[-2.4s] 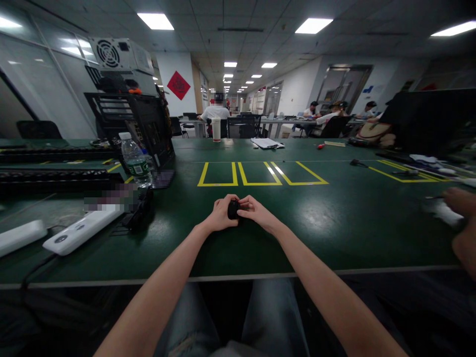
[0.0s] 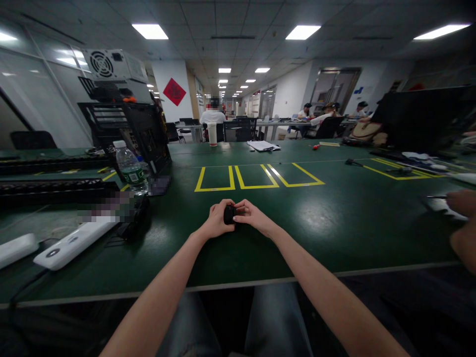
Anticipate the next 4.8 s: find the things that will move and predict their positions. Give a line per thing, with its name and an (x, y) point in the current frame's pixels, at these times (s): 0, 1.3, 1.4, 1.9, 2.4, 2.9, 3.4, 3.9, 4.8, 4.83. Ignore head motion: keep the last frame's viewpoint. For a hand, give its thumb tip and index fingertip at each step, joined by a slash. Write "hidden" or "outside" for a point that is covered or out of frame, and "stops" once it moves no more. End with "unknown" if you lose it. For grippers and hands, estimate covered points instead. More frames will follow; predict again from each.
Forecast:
black computer mouse: (229, 215) (229, 215) (230, 215) (230, 215) (229, 215) (230, 212) (230, 204) stops
left hand: (233, 226)/(235, 206) (233, 225)/(236, 205) (233, 226)/(236, 206) (233, 225)/(236, 205) (233, 225)/(236, 205) (233, 222)/(236, 202) (233, 214)/(236, 196) stops
right hand: (235, 219)/(235, 209) (236, 214)/(235, 208) (236, 212)/(235, 208) (236, 213)/(236, 209) (236, 215)/(235, 208) (236, 213)/(235, 205) (236, 209)/(236, 199) (237, 202)/(235, 198) stops

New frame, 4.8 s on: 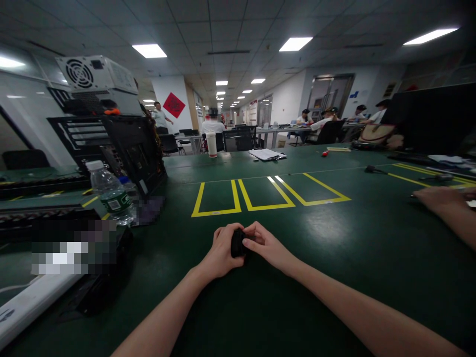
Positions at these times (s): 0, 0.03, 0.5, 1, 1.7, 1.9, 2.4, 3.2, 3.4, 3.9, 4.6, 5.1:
right hand: (246, 243)/(244, 236) (246, 242)/(244, 235) (245, 246)/(244, 236) (244, 248)/(242, 236) (246, 253)/(245, 236) (246, 244)/(244, 235) stops

